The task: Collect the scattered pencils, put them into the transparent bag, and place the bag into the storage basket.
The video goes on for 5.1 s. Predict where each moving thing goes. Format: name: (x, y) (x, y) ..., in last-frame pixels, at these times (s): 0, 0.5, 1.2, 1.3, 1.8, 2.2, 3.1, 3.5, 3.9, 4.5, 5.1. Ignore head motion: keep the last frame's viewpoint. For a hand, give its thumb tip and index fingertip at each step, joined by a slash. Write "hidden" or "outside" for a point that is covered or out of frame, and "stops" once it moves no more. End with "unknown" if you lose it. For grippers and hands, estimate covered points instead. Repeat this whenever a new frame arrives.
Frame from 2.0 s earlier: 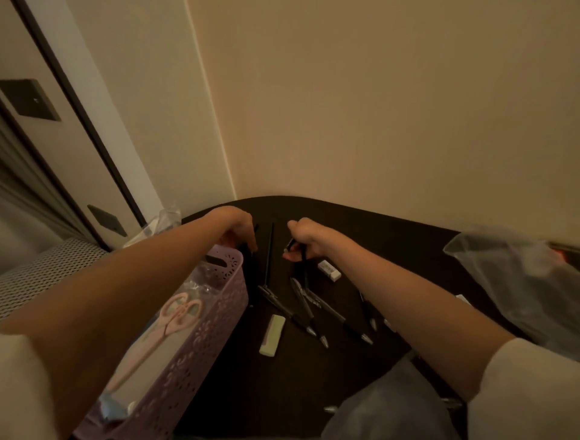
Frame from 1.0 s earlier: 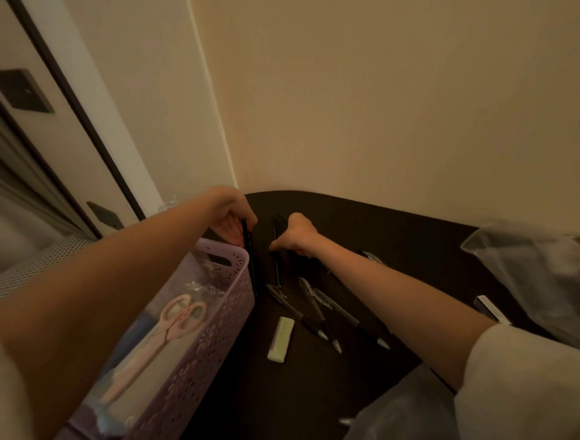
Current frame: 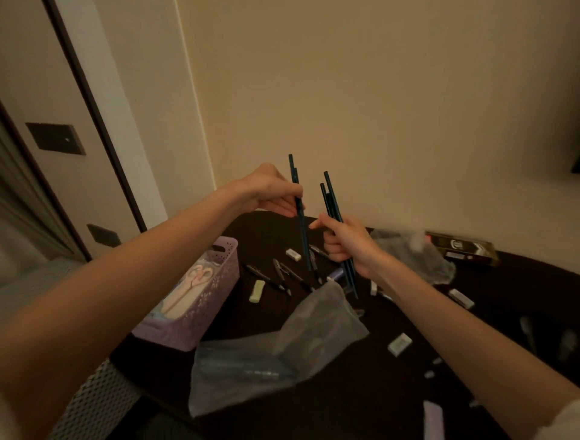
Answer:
bunch of dark green pencils: (338, 231) (379, 270) (390, 301) (388, 298) (401, 309) (410, 321) (434, 289) (393, 283) (327, 273) (241, 353) hidden
large translucent plastic bag: (276, 354) (276, 354) (276, 354) (276, 354) (276, 354) (276, 354) (291, 349) (284, 357) (260, 342) (245, 313) (283, 353)
left hand: (301, 197)/(298, 201) (365, 244)/(356, 239) (352, 224)/(358, 220) (351, 223)/(359, 217) (391, 245)/(399, 241) (406, 271)/(411, 266) (351, 291)/(330, 288) (342, 290)/(341, 305) (305, 247)/(304, 266) (253, 221)/(250, 241) (368, 311)/(371, 331)
right hand: (318, 215)/(312, 227) (356, 285)/(365, 299) (372, 295)/(383, 324) (369, 293)/(377, 321) (378, 311)/(383, 330) (380, 320)/(386, 342) (417, 276)/(412, 299) (375, 276)/(371, 285) (314, 256)/(304, 262) (292, 214)/(286, 229) (436, 308)/(423, 304)

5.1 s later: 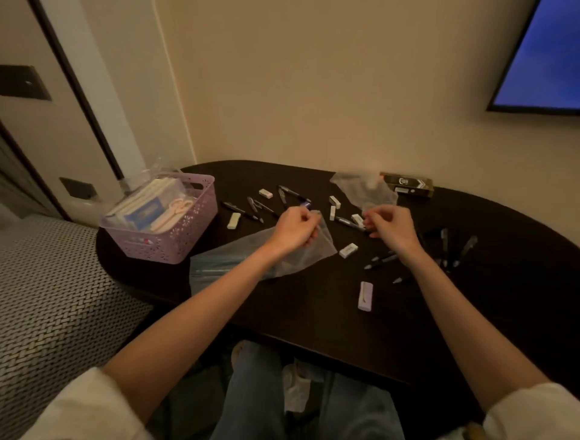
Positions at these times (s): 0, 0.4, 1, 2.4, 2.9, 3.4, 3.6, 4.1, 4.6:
bunch of dark green pencils: (430, 246) (430, 246) (443, 243) (446, 245) (433, 221) (401, 210) (388, 210) (403, 189) (385, 189)
left hand: (319, 214)/(321, 228) (371, 232)/(368, 225) (397, 235)/(398, 232) (412, 228)/(409, 227) (385, 202)/(387, 206) (357, 209)/(365, 205) (351, 209)/(358, 208) (333, 193)/(336, 195) (333, 214)/(312, 222)
right hand: (371, 212)/(363, 212) (436, 242)/(433, 232) (432, 237)/(434, 247) (433, 234)/(446, 234) (433, 204)/(432, 208) (398, 198)/(388, 201) (378, 188)/(371, 197) (402, 170)/(394, 182) (366, 178)/(372, 187)

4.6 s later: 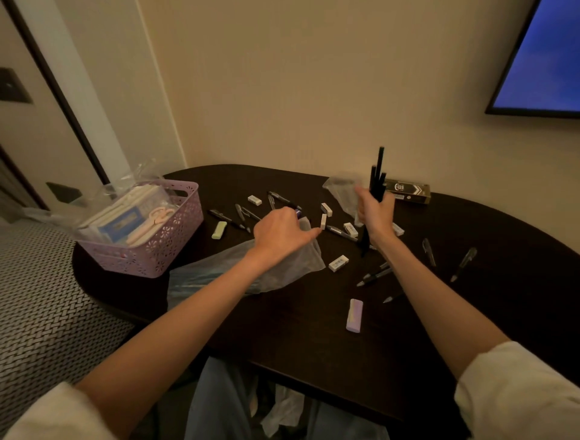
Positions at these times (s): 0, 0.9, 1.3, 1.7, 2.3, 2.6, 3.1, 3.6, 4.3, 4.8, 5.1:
bunch of dark green pencils: (373, 200) (377, 189) (317, 201) (249, 179) hidden hidden hidden hidden hidden hidden hidden
large translucent plastic bag: (243, 269) (247, 266) (239, 267) (204, 244) (186, 228) (187, 230) (217, 204) (218, 213) (208, 205) (221, 211) (235, 211)
left hand: (319, 224)/(297, 233) (298, 216)/(297, 236) (281, 206)/(281, 225) (220, 157)/(222, 179) (167, 135)/(179, 158) (165, 136)/(180, 152) (190, 188)/(169, 174) (235, 218)/(231, 203) (212, 208)/(205, 194) (213, 211)/(213, 199) (216, 195)/(222, 189)
right hand: (355, 186)/(361, 195) (368, 181)/(358, 195) (297, 207)/(294, 215) (226, 177)/(227, 184) (232, 157)/(228, 146) (197, 191)/(213, 186) (220, 150)/(212, 153) (211, 135)/(206, 140) (237, 202)/(230, 213) (246, 217)/(238, 218) (240, 207)/(237, 206)

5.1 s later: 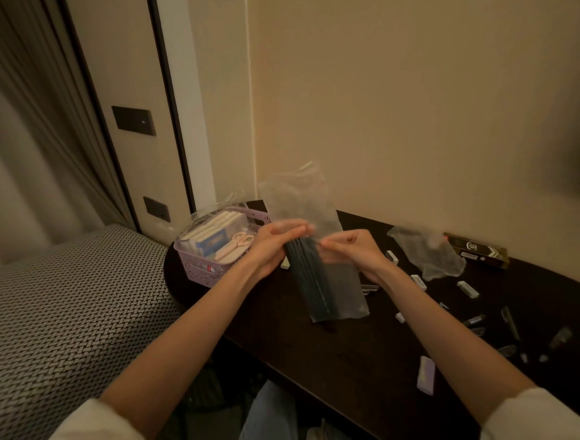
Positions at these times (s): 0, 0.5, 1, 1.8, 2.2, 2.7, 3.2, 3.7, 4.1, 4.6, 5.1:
large translucent plastic bag: (315, 247) (328, 250) (333, 251) (335, 263) (334, 263) (334, 264) (334, 268) (333, 269) (335, 269) (335, 269) (336, 278)
left hand: (303, 231)/(307, 226) (311, 195)/(317, 195) (304, 188)/(305, 191) (314, 215)/(305, 201) (304, 202)/(302, 204) (302, 202)/(303, 202) (304, 211)/(302, 203) (307, 216)/(306, 217) (304, 223)/(304, 220) (297, 223)/(297, 224) (303, 232)/(301, 227)
right hand: (323, 245)/(319, 243) (339, 189)/(337, 189) (353, 182)/(350, 183) (349, 192)/(345, 196) (347, 201)/(347, 196) (351, 195)/(351, 188) (343, 215)/(343, 206) (342, 215)/(342, 214) (341, 212)/(339, 221) (337, 212)/(336, 227) (327, 221)/(328, 222)

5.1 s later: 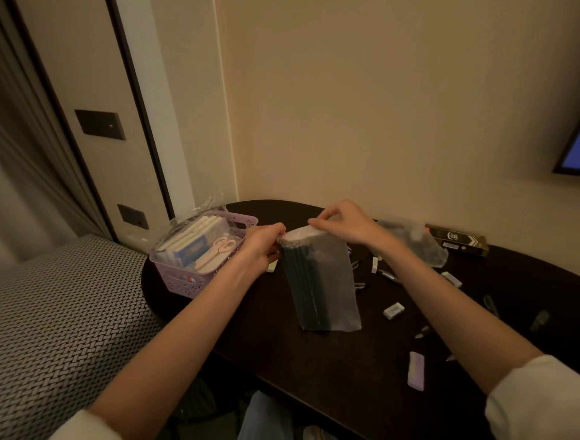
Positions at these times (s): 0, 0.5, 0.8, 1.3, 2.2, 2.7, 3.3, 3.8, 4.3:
large translucent plastic bag: (322, 279) (323, 284) (325, 283) (270, 236) (222, 260) (224, 257) (228, 255) (223, 253) (222, 252)
left hand: (286, 234)/(283, 229) (291, 237)/(294, 236) (302, 252)/(301, 240) (261, 186)/(264, 190) (231, 222)/(225, 222) (220, 250)/(223, 237) (216, 259)/(224, 236) (222, 255)/(228, 252) (216, 251)/(224, 252)
right hand: (309, 222)/(311, 223) (312, 249)/(321, 252) (314, 239)/(323, 253) (281, 189)/(285, 203) (247, 228)/(258, 222) (245, 232)/(248, 225) (242, 228)/(252, 220) (246, 227)/(240, 230) (251, 230)/(241, 232)

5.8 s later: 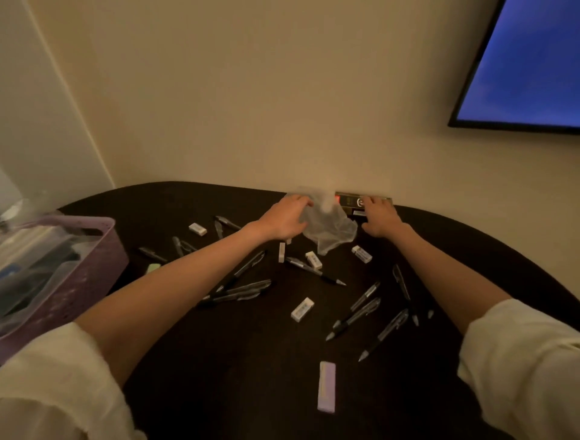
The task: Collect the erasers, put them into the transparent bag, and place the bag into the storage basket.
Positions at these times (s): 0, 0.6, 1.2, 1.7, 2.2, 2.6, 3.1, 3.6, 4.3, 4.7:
small translucent plastic bag: (322, 220) (323, 219) (316, 208) (262, 186) (264, 262) (271, 248) (272, 233) (263, 235) (251, 278) (250, 283)
small white eraser: (362, 254) (362, 254) (362, 254) (355, 249) (313, 252) (313, 248) (290, 234) hidden hidden hidden
small white eraser: (314, 259) (314, 259) (314, 259) (314, 259) (313, 260) (314, 252) (287, 239) hidden hidden hidden
left hand: (305, 220)/(312, 201) (301, 195)/(291, 181) (298, 204)/(292, 204) (228, 178)/(235, 179) (252, 245)/(245, 226) (256, 234)/(256, 228) (258, 217)/(259, 225) (250, 217)/(253, 221) (242, 252)/(244, 254) (235, 263)/(237, 265)
right hand: (363, 225)/(365, 200) (334, 205)/(332, 206) (338, 191)/(338, 186) (352, 259)/(346, 244) (312, 255)/(305, 245) (313, 249)/(307, 243) (288, 234)/(284, 224) (265, 232)/(268, 229) (307, 277)/(297, 274) (302, 316)/(296, 304)

